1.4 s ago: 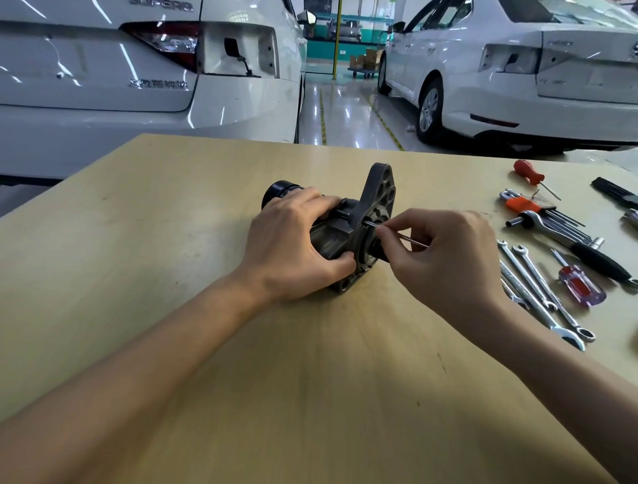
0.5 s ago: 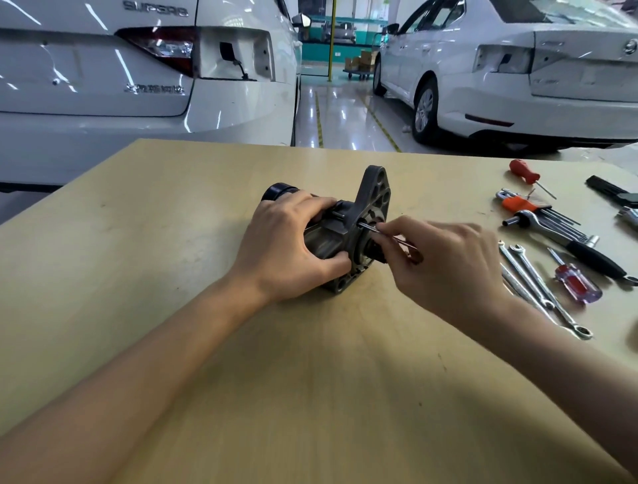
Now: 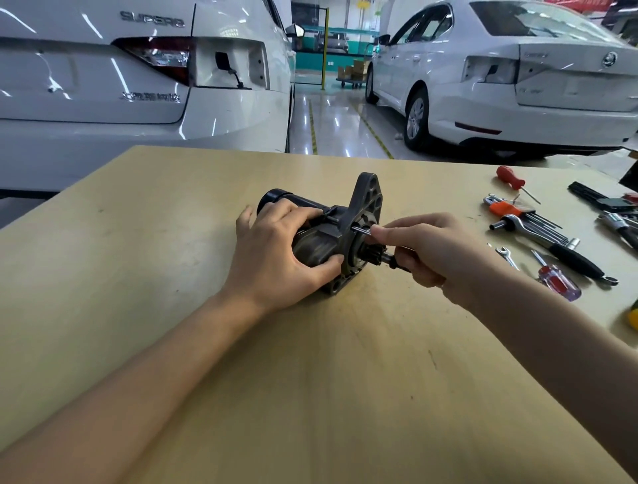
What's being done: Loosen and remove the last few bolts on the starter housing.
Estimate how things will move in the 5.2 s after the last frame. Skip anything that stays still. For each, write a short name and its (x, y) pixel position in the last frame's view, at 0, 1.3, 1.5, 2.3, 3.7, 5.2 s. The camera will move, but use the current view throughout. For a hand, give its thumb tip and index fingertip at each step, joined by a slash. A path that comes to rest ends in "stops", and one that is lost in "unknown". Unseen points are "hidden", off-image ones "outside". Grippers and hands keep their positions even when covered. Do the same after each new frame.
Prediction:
long silver hex key: (365, 232) (360, 231) (360, 230) (363, 229) (401, 228) (373, 239)
left hand: (346, 256)/(325, 213) (342, 266)/(331, 207) (343, 264)/(328, 206) (344, 263)/(324, 212) (313, 271)/(316, 218) (335, 247)/(325, 218)
right hand: (372, 229)/(369, 242) (390, 238)/(385, 241) (386, 237)/(378, 236) (366, 228)/(369, 243) (405, 199)/(405, 211) (391, 229)/(390, 233)

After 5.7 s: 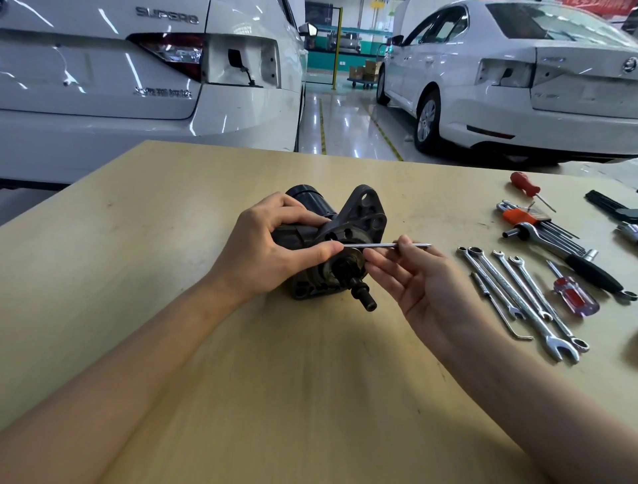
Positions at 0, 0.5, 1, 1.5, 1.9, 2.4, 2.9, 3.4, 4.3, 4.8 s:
dark metal starter motor: (329, 237) (294, 261) (317, 248) (322, 246) (323, 247) (309, 247) (317, 244) (319, 243) (324, 219) (319, 245)
long silver hex key: (381, 245) (263, 203) (335, 265) (378, 242) (376, 245) (307, 181) (338, 249) (378, 237) (256, 276) (388, 217)
left hand: (341, 249)/(333, 221) (275, 211)/(317, 215) (307, 224)/(318, 215) (311, 232)/(321, 220) (311, 233)/(321, 221) (266, 188)/(313, 217) (263, 183)/(318, 210) (267, 186)/(319, 218) (261, 183)/(316, 221) (264, 184)/(318, 217)
right hand: (398, 235)/(397, 241) (300, 223)/(283, 210) (356, 238)/(350, 237) (388, 232)/(388, 234) (386, 238)/(387, 240) (317, 214)/(301, 198) (353, 234)/(344, 226) (388, 228)/(389, 227) (300, 262)/(283, 262) (385, 214)/(380, 214)

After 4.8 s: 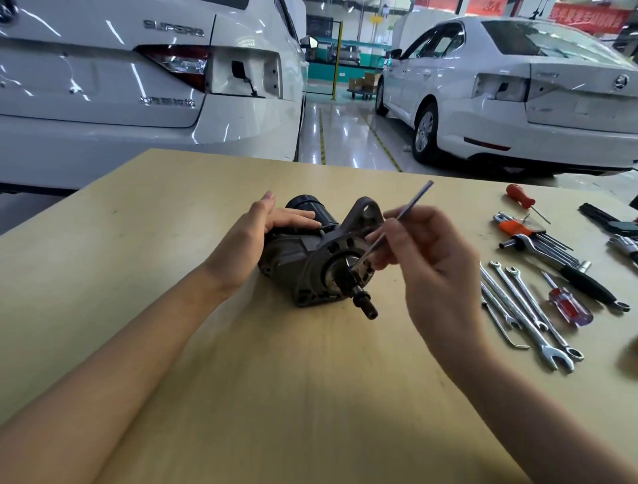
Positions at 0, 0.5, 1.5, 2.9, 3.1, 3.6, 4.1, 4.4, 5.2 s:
dark metal starter motor: (321, 253) (321, 253) (322, 251) (321, 251) (321, 251) (324, 241) stops
long silver hex key: (389, 229) (377, 284) (365, 295) (345, 262) (341, 255) (349, 261) (351, 253) (345, 256) (354, 258)
left hand: (268, 194)/(320, 226) (272, 194)/(323, 226) (275, 197)/(323, 227) (281, 198)/(323, 227) (298, 207)/(325, 226) (326, 253)/(322, 226) stops
right hand: (385, 225)/(380, 225) (359, 267)/(347, 286) (337, 274)/(354, 293) (346, 271)/(354, 285) (368, 301)/(370, 293) (355, 271)/(353, 262) (367, 255)/(355, 253) (373, 283)/(363, 278) (376, 263)/(368, 282)

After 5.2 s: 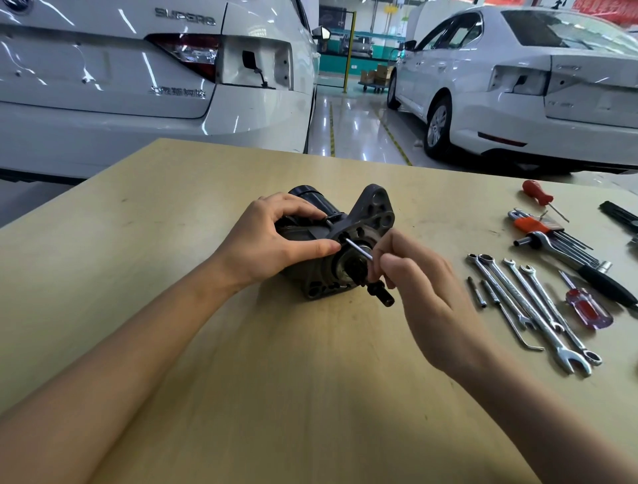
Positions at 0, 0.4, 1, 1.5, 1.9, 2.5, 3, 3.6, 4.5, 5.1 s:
long silver hex key: (363, 252) (393, 268) (386, 272) (252, 346) (221, 396) (410, 230) (398, 263) (352, 244) (385, 285) (359, 247)
left hand: (338, 246)/(330, 217) (335, 246)/(330, 217) (334, 247)/(328, 217) (346, 246)/(331, 217) (325, 220)/(326, 220) (307, 208)/(330, 220) (324, 230)/(330, 219) (353, 234)/(329, 218) (353, 250)/(358, 243) (342, 263)/(326, 202)
right hand: (386, 257)/(376, 278) (409, 216)/(376, 283) (369, 272)/(370, 263) (336, 271)/(350, 265) (253, 375)/(248, 377) (400, 228)/(413, 226) (384, 260)/(398, 267) (386, 276)/(371, 254) (394, 295)/(372, 301) (369, 252)/(352, 257)

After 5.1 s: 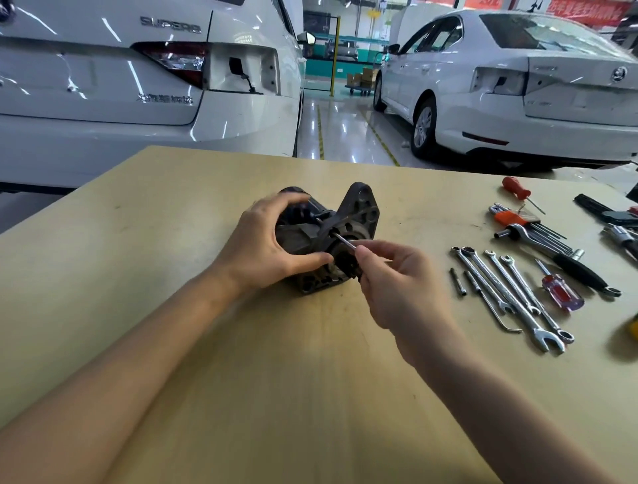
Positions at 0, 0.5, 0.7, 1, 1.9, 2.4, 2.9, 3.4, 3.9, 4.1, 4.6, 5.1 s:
dark metal starter motor: (323, 237) (316, 217) (315, 219) (316, 213) (324, 230) (324, 232) (323, 231) (323, 232) (323, 234) (322, 234) (319, 218) (318, 219)
long silver hex key: (348, 242) (335, 217) (330, 217) (333, 216) (371, 237) (361, 240) (365, 229) (363, 239) (377, 231) (374, 238) (366, 229) (359, 225)
left hand: (333, 258)/(316, 201) (325, 235)/(311, 192) (329, 235)/(313, 194) (336, 223)/(328, 188) (323, 217)/(333, 211) (324, 220)/(331, 213) (327, 214)/(330, 208) (326, 217)/(330, 209) (334, 216)/(334, 212) (333, 217)/(333, 212) (338, 219)/(323, 198) (341, 223)/(320, 163)
right hand: (358, 246)/(342, 252) (342, 224)/(345, 244) (364, 248)/(352, 230) (352, 222)/(363, 234) (385, 240)/(410, 270) (379, 258)/(378, 258) (374, 257)/(373, 236) (381, 271)/(376, 253) (389, 240)/(411, 234) (388, 241)/(391, 252) (380, 252)/(374, 231) (381, 256)/(369, 220)

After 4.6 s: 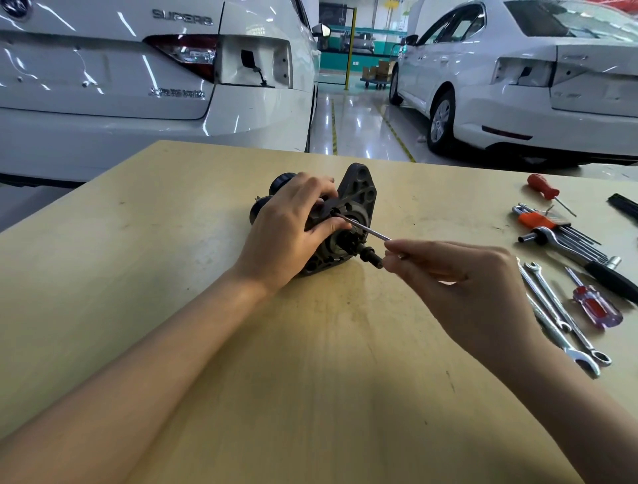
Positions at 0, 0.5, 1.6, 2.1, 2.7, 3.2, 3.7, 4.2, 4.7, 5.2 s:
left hand: (345, 221)/(330, 198) (349, 224)/(327, 160) (349, 226)/(326, 164) (347, 228)/(325, 168) (339, 224)/(323, 197) (330, 229)/(320, 205) (333, 230)/(320, 208) (332, 230)/(319, 209) (332, 227)/(323, 198) (334, 227)/(322, 198)
right hand: (390, 260)/(383, 236) (391, 265)/(379, 224) (412, 246)/(416, 233) (404, 246)/(401, 231) (410, 250)/(408, 236) (410, 243)/(405, 236) (415, 238)/(410, 222) (416, 253)/(393, 230) (392, 257)/(384, 232) (399, 260)/(398, 245)

